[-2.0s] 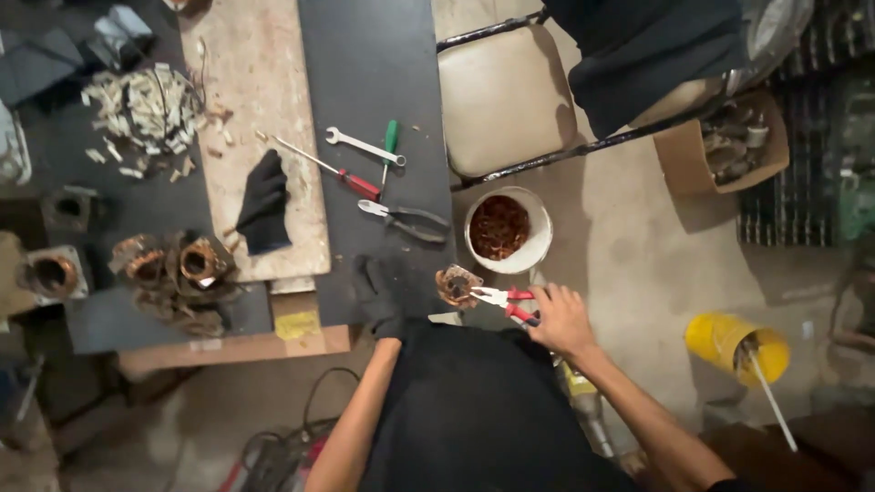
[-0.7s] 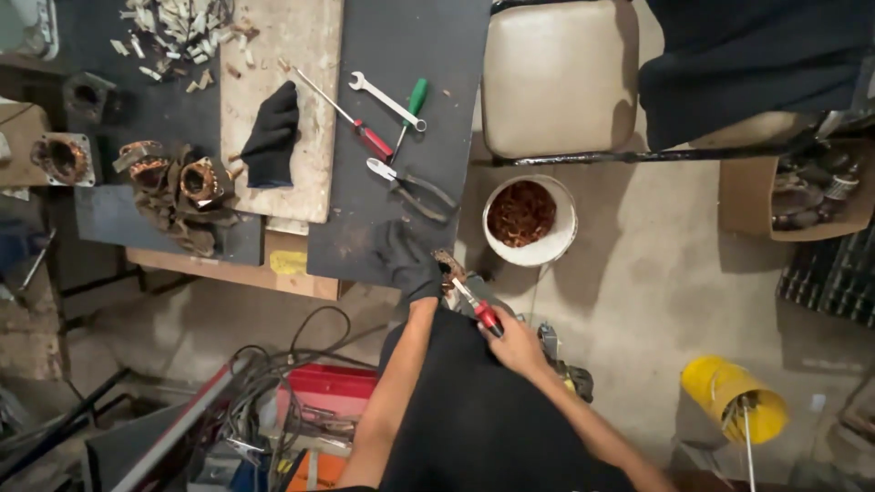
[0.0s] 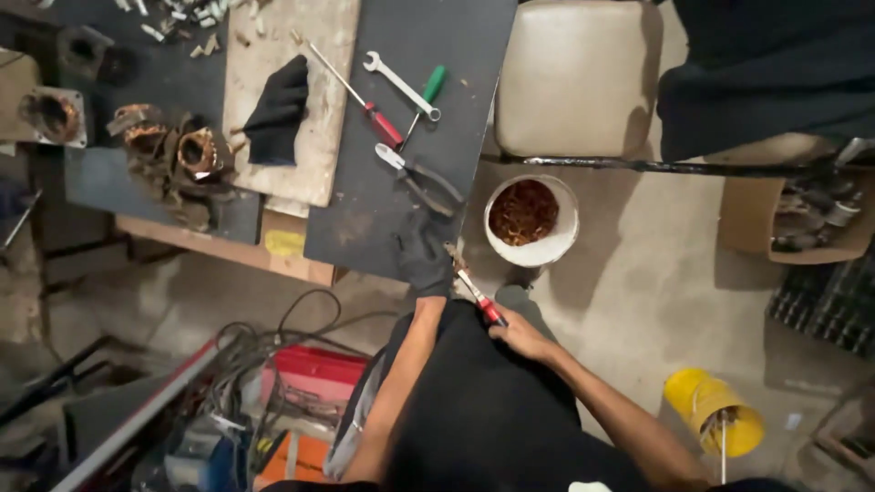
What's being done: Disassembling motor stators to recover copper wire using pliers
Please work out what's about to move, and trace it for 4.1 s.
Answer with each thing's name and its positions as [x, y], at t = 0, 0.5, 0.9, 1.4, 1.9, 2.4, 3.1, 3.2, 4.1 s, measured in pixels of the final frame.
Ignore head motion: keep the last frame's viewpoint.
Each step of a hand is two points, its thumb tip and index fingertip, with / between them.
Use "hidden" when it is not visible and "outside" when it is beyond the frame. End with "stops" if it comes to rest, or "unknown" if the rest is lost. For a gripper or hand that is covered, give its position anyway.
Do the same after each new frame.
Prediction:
red-handled pliers: [481, 299] [478, 295] [481, 299] [486, 291] [488, 292] [490, 290] [489, 290] [485, 293] [499, 278]
left hand: [425, 228]/[417, 213] [422, 228]/[415, 216] [417, 228]/[409, 223] [419, 226]/[411, 219] [423, 236]/[415, 231] [427, 227]/[411, 219] [417, 240]/[405, 234] [416, 240]/[402, 232] [413, 220]/[402, 216]
right hand: [482, 331]/[478, 310] [487, 327]/[483, 312] [481, 317]/[486, 298] [490, 310]/[505, 318] [487, 311]/[508, 315] [490, 299]/[504, 308] [490, 298]/[491, 313] [487, 302]/[487, 317] [499, 291]/[487, 307]

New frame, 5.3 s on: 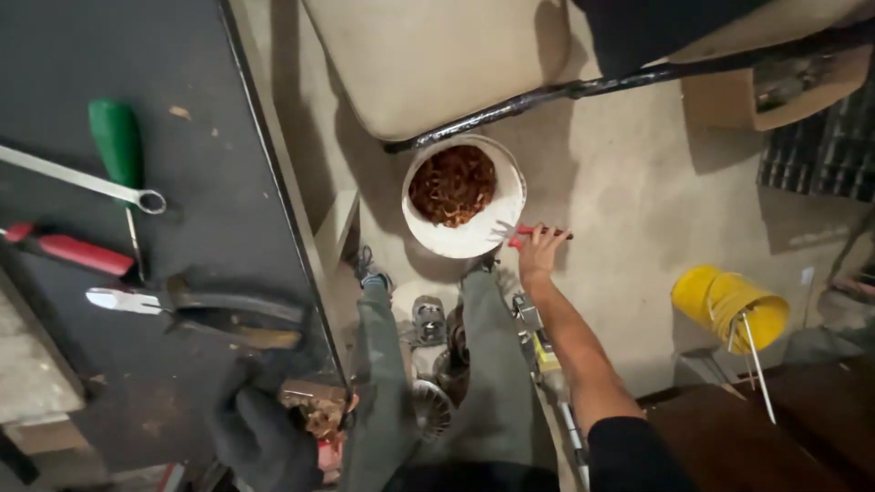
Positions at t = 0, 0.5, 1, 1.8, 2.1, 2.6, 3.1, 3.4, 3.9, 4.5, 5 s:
red-handled pliers: [521, 235] [518, 225] [548, 248] [409, 386] [404, 393] [358, 433] [317, 413] [340, 396] [376, 415] [381, 424] [382, 428]
motor stator with copper windings: hidden hidden [322, 407] [323, 379] [313, 397] [303, 413] [258, 470] [283, 427] [311, 408] [345, 368] [309, 400]
right hand: [525, 246]/[530, 237] [524, 241]/[528, 228] [539, 256]/[537, 238] [447, 408]/[415, 372] [447, 406]/[406, 374] [402, 430]/[370, 403] [328, 398]/[324, 378] [367, 373]/[340, 374] [425, 437]/[403, 389] [418, 468]/[408, 412] [397, 480]/[410, 451]

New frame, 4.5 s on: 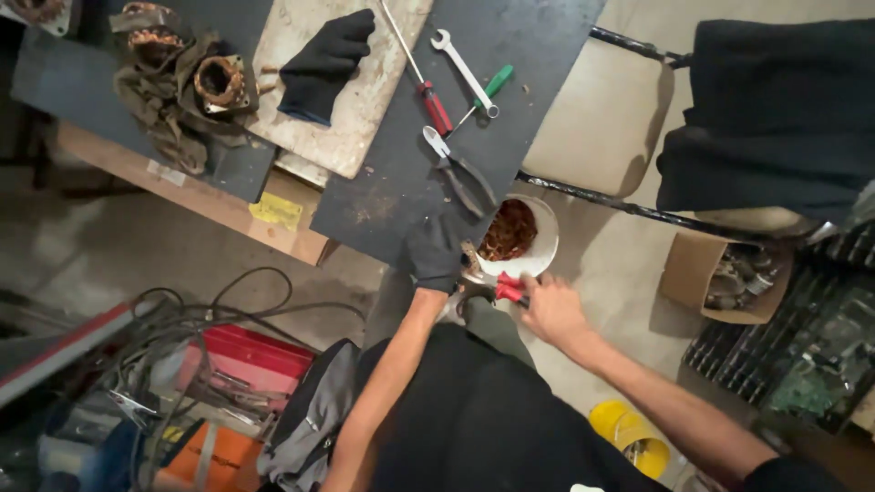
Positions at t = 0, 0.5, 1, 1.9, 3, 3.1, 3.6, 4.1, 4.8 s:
red-handled pliers: [505, 286] [494, 293] [483, 300] [496, 311] [491, 306] [495, 308] [487, 303] [481, 304] [480, 298]
left hand: [456, 223]/[444, 206] [455, 219]/[447, 206] [457, 219]/[450, 209] [461, 221]/[435, 206] [453, 231]/[424, 201] [455, 233]/[426, 198] [465, 222]/[437, 195] stops
right hand: [518, 314]/[520, 288] [494, 321]/[497, 318] [483, 326]/[482, 313] [497, 324]/[499, 316] [490, 318]/[491, 324] [492, 320]/[497, 333] [482, 319]/[491, 327] [483, 320]/[484, 306] [475, 304]/[477, 287]

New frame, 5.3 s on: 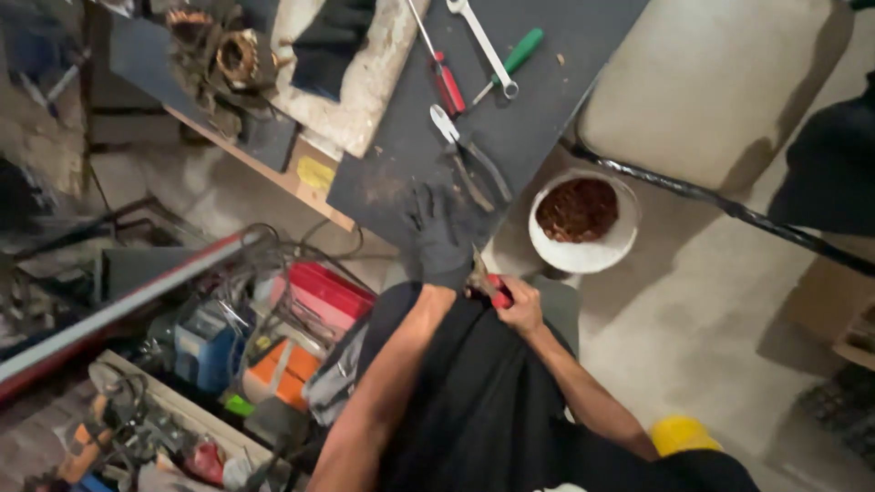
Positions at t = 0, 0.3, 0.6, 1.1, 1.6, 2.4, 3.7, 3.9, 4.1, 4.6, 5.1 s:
red-handled pliers: [495, 290] [493, 285] [496, 302] [507, 317] [501, 311] [493, 316] [491, 322] [496, 319] [497, 315] [487, 314] [481, 316]
left hand: [461, 226]/[440, 189] [456, 226]/[437, 190] [461, 228]/[440, 192] [464, 229]/[442, 192] [463, 224]/[442, 190] [463, 231]/[443, 193] [461, 231]/[442, 188] [462, 230]/[440, 187] [466, 229]/[442, 191] [468, 225]/[443, 192] [469, 239]/[454, 211]
right hand: [489, 296]/[495, 279] [489, 287]/[491, 272] [491, 306]/[493, 298] [499, 321]/[497, 335] [500, 320]/[490, 323] [491, 333]/[480, 339] [482, 341]/[481, 324] [481, 339]/[488, 321] [482, 338]/[496, 322] [472, 336]/[484, 316] [469, 343]/[481, 321]

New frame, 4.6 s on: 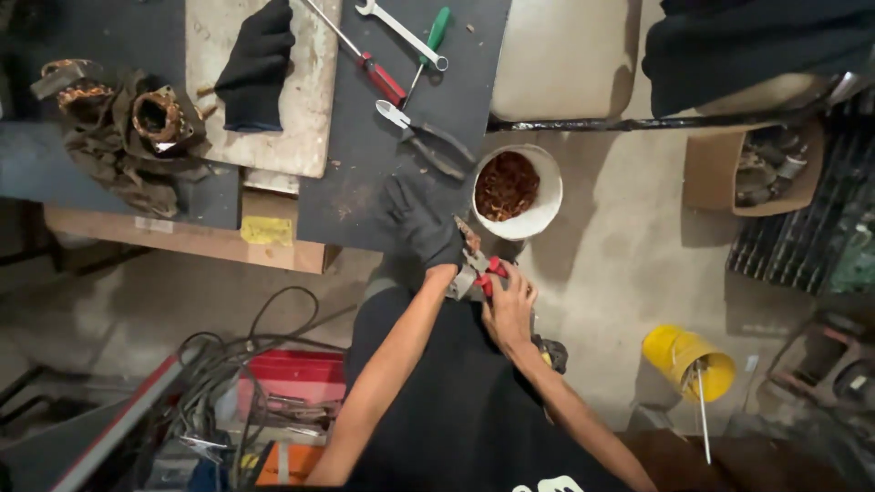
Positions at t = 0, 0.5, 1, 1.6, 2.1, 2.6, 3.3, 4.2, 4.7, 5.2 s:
red-handled pliers: [488, 275] [484, 279] [483, 285] [494, 281] [505, 271] [496, 264] [515, 257] [501, 252] [476, 265] [553, 290]
motor stator with copper windings: [469, 242] [462, 239] [463, 242] [461, 242] [469, 243] [472, 234] [474, 243] [430, 246] [394, 278] [415, 328]
left hand: [441, 198]/[406, 177] [440, 220]/[415, 200] [438, 203]/[404, 185] [440, 203]/[408, 188] [434, 201]/[393, 186] [439, 201]/[399, 176] [440, 205]/[399, 180] [435, 231]/[425, 215] [400, 297]/[394, 260] [435, 358]/[384, 299]
right hand: [484, 302]/[488, 277] [484, 311]/[487, 282] [475, 306]/[489, 288] [494, 300]/[498, 288] [505, 279]/[510, 285] [500, 276]/[498, 265] [516, 258]/[527, 278] [509, 269]/[519, 233] [500, 267]/[487, 262] [544, 322]/[552, 302]

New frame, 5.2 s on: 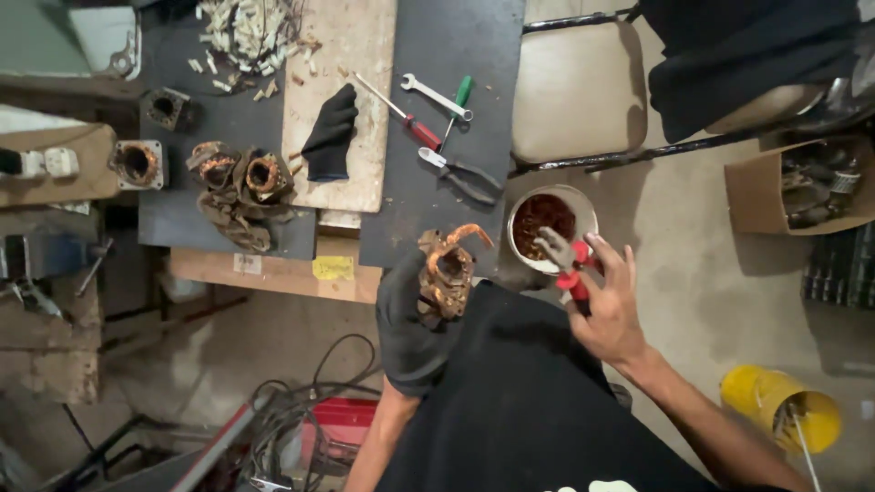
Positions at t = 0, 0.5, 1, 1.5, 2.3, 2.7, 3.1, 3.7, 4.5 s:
red-handled pliers: [571, 265] [590, 273] [585, 240] [553, 211] [535, 251] [539, 287] [595, 290] [640, 286] [567, 273]
motor stator with copper windings: [447, 275] [522, 279] [523, 265] [479, 256] [387, 248] [399, 261] [455, 325] [559, 326] [496, 295]
left hand: [464, 299]/[423, 252] [530, 313]/[509, 283] [530, 298]/[530, 270] [489, 290]/[475, 256] [399, 279]/[367, 210] [400, 310]/[387, 222] [455, 375]/[445, 246] [572, 374]/[562, 221] [505, 334]/[495, 206]
right hand: [567, 295]/[571, 275] [611, 317]/[596, 273] [650, 262]/[609, 237] [628, 216]/[574, 198] [572, 271]/[539, 251] [579, 303]/[540, 279] [662, 262]/[573, 272] [722, 277]/[610, 264] [611, 229]/[556, 211]

